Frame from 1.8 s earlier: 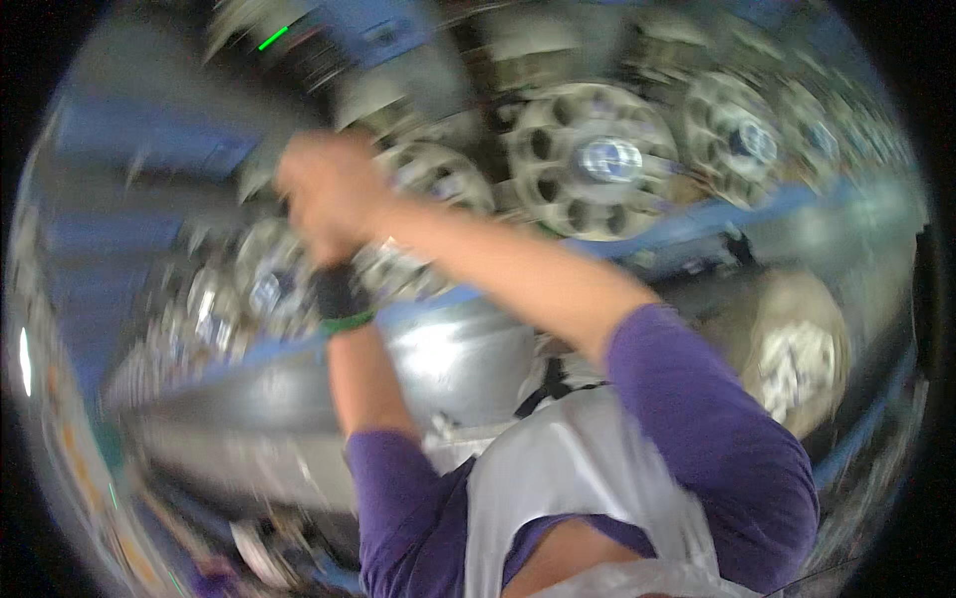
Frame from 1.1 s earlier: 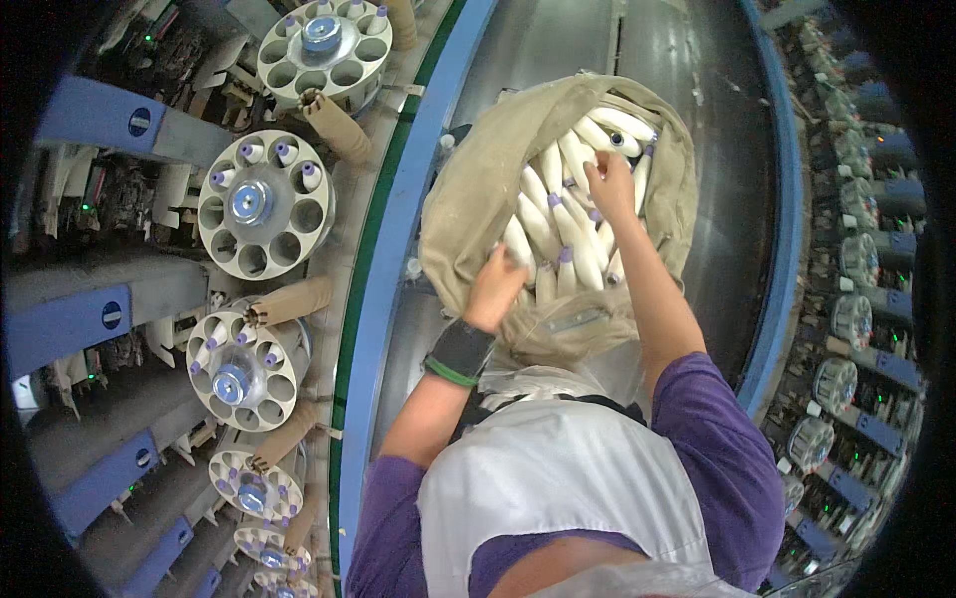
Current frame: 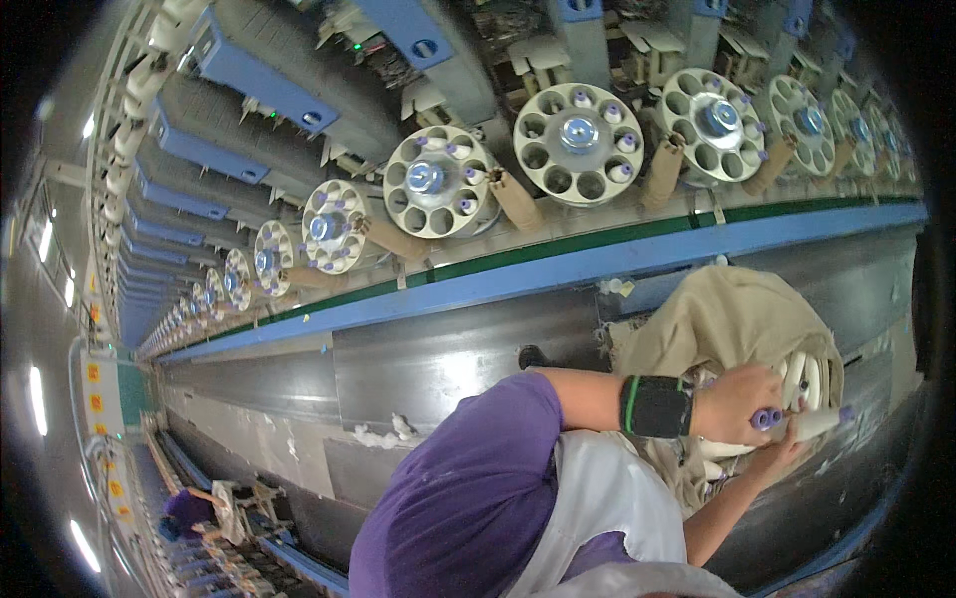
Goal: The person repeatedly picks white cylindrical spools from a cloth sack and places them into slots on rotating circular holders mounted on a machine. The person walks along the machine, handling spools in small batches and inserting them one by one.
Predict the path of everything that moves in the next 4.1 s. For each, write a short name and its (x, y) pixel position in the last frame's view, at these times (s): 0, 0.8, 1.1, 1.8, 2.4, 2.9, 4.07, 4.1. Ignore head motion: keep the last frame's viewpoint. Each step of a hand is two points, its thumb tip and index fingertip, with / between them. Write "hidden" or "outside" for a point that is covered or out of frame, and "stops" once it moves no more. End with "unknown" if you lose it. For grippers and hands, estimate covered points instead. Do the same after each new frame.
khaki cloth sack of spools: (727, 359) (727, 359) (727, 359) (727, 359) (727, 359) (727, 359) (814, 334) (812, 337)
bunch of white yarn spools: (774, 428) (430, 48) (421, 24) (418, 111) (367, 211) (416, 214) hidden hidden
left hand: (757, 430)/(759, 410) (359, 11)/(379, 6) outside (347, 104)/(361, 92) (327, 219)/(325, 202) (410, 194)/(402, 189) (746, 309)/(752, 316) (756, 324)/(757, 328)
right hand: (792, 418)/(800, 399) (502, 96)/(490, 100) (522, 182)/(516, 172) (859, 253)/(854, 249) (449, 138)/(456, 154) (385, 155)/(388, 167) (778, 280)/(779, 271) (800, 311)/(801, 305)

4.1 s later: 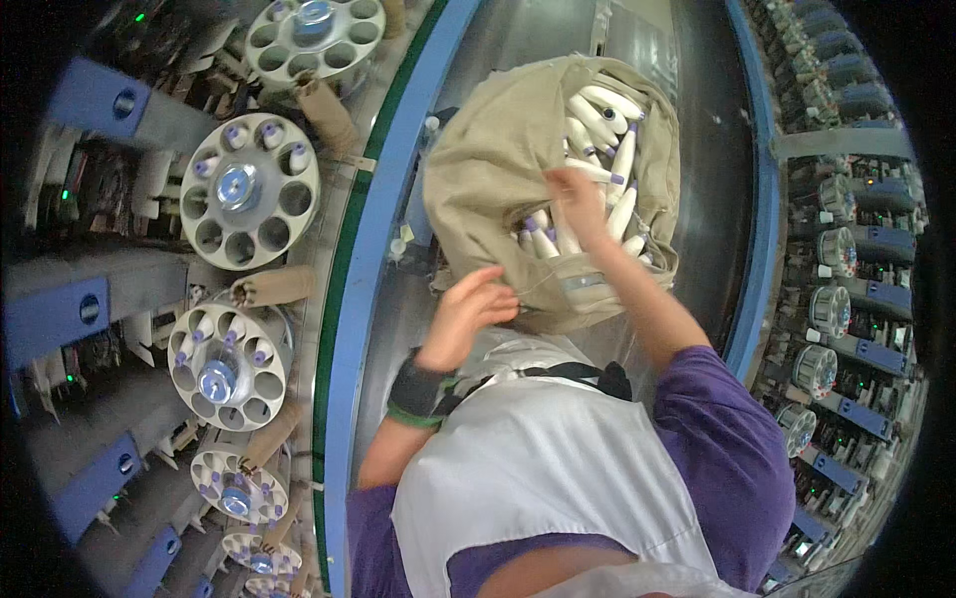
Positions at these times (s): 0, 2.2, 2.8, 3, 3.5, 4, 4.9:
khaki cloth sack of spools: (550, 191) (524, 16) stops
bunch of white yarn spools: hidden (129, 365) (212, 266) (220, 353) (232, 457) (243, 443) (245, 412)
left hand: (482, 296)/(490, 278) (90, 402)/(94, 384) (149, 313)/(158, 297) (173, 393)/(176, 373) (236, 517)/(230, 501) (246, 442)/(246, 446) (155, 503)/(128, 462)
right hand: (509, 202)/(504, 192) (482, 96)/(487, 98) (420, 48)/(416, 52) outside (238, 316)/(265, 318) (184, 409)/(187, 413) (127, 490)/(133, 496)

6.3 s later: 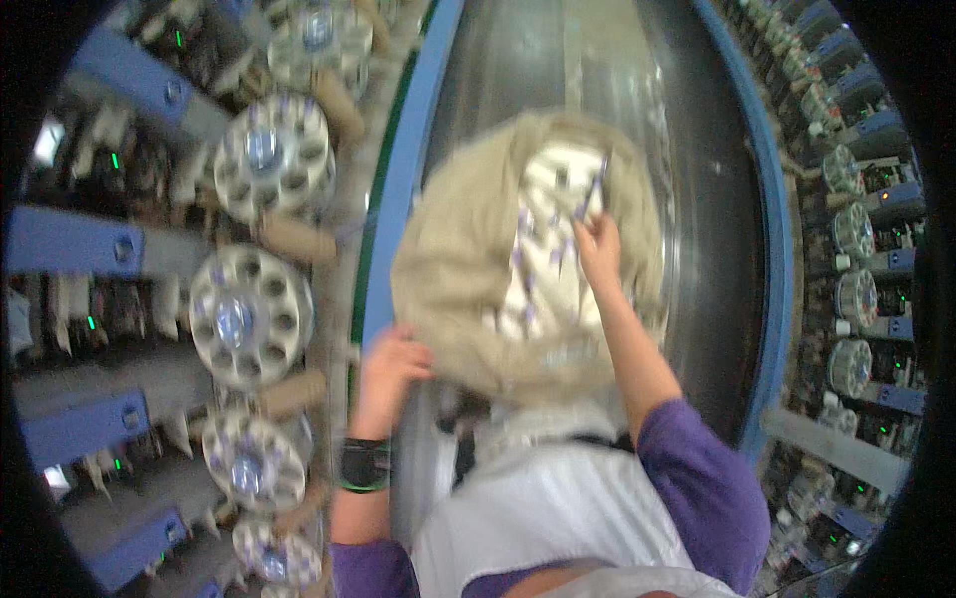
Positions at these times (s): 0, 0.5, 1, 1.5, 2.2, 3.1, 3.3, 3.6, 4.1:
khaki cloth sack of spools: (530, 254) (523, 127) stops
bunch of white yarn spools: hidden (541, 268) (493, 249) (294, 475) (242, 400) (284, 450) (281, 445) (282, 534) (288, 512)
left hand: (405, 360)/(406, 337) (533, 270)/(509, 261) (471, 259)/(475, 243) (255, 498)/(249, 480) (207, 438)/(206, 418) (258, 489)/(250, 471) (254, 490)/(248, 471) (288, 581)/(275, 565) (285, 517)/(280, 523)
right hand: (566, 234)/(579, 228) (548, 282)/(565, 271) (501, 259)/(499, 218) (307, 444)/(308, 425) (306, 417)/(307, 416) (525, 66)/(518, 71) (377, 201)/(357, 192) (285, 480)/(300, 479) (259, 500)/(268, 494)

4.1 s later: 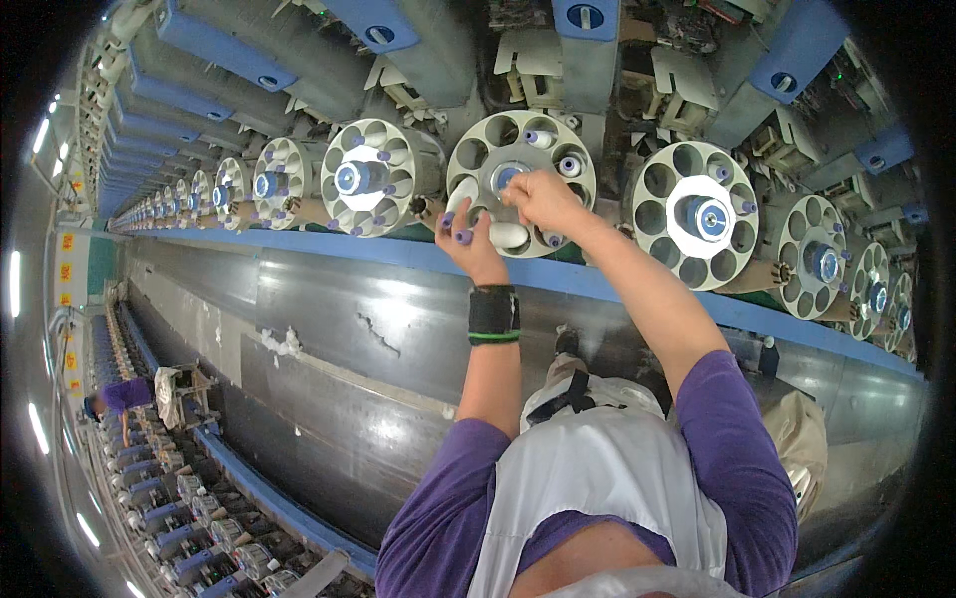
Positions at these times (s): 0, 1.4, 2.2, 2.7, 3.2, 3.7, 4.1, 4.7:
bunch of white yarn spools: hidden hidden (793, 486) (790, 410) (770, 287) (760, 249) (771, 255) (795, 272)
left hand: (475, 218)/(458, 204) (754, 459)/(764, 448) (818, 480)/(822, 472) (809, 398)/(813, 395) (762, 246)/(766, 240) (737, 178)/(742, 192) (752, 188)/(756, 200) (768, 190)/(774, 204)
right hand: (509, 192)/(514, 203) (745, 501)/(738, 506) (825, 471)/(826, 462) (837, 328)/(829, 312) (777, 346)/(762, 343) (795, 411)/(790, 416) (799, 354)/(799, 336) (842, 270)/(818, 248)

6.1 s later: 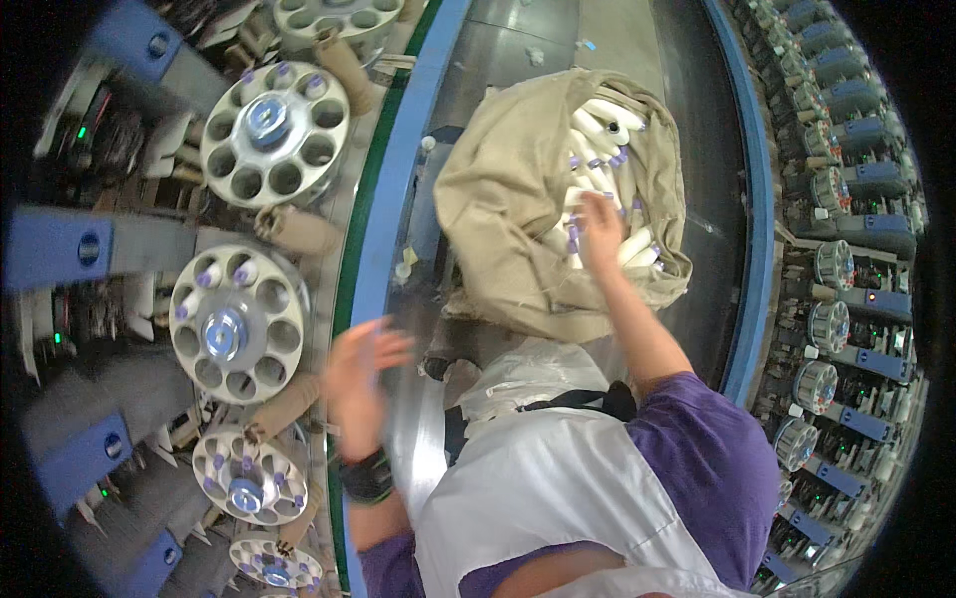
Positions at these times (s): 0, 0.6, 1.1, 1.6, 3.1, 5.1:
bunch of white yarn spools: hidden (586, 240) (586, 168) (313, 418) (220, 540) hidden
left hand: (370, 358)/(373, 335) (605, 224)/(586, 229) (584, 147)/(578, 138) (261, 457)/(248, 429) (215, 588)/(203, 572) (621, 121)/(618, 111)
right hand: (584, 206)/(579, 199) (581, 214)/(594, 216) (581, 136)/(582, 123) (297, 351)/(289, 332) (250, 478)/(219, 452) (687, 165)/(677, 159)

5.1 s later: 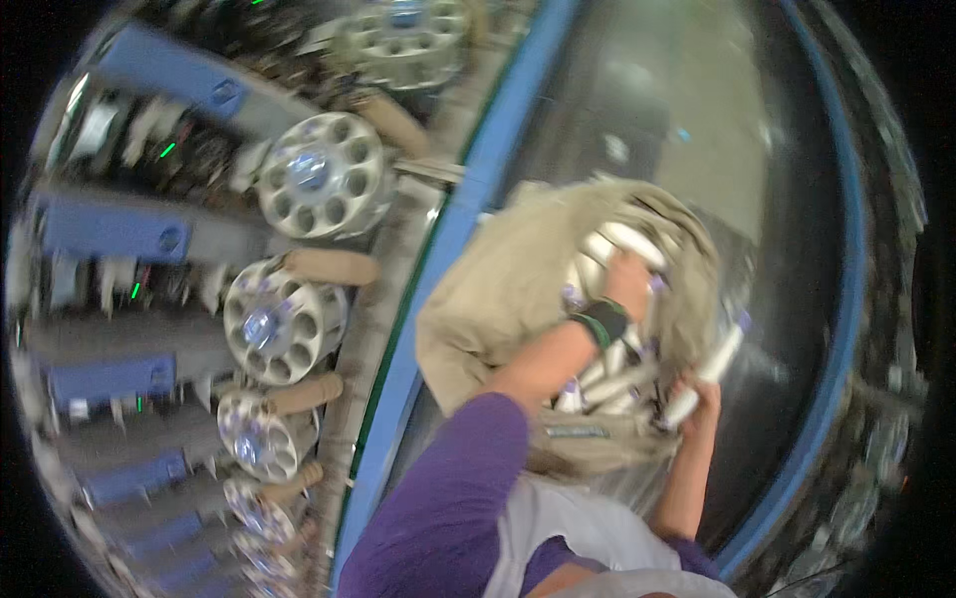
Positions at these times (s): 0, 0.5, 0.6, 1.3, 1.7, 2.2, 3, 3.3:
bunch of white yarn spools: hidden (626, 328) (573, 342) (227, 464) (228, 447) (225, 457) (239, 453) (233, 446)
left hand: (636, 305)/(638, 289) (631, 298)/(623, 288) (560, 320)/(560, 308) (185, 470)/(195, 466) (186, 455)/(194, 447) (190, 462)/(199, 459) (198, 452)/(207, 448) (194, 451)/(201, 446)
right hand: (690, 387)/(687, 368) (671, 355)/(674, 317) (609, 328)/(610, 293) (432, 354)/(434, 364) (331, 404)/(322, 376) (267, 383)/(267, 381) (349, 371)/(339, 332) (273, 458)/(280, 454)

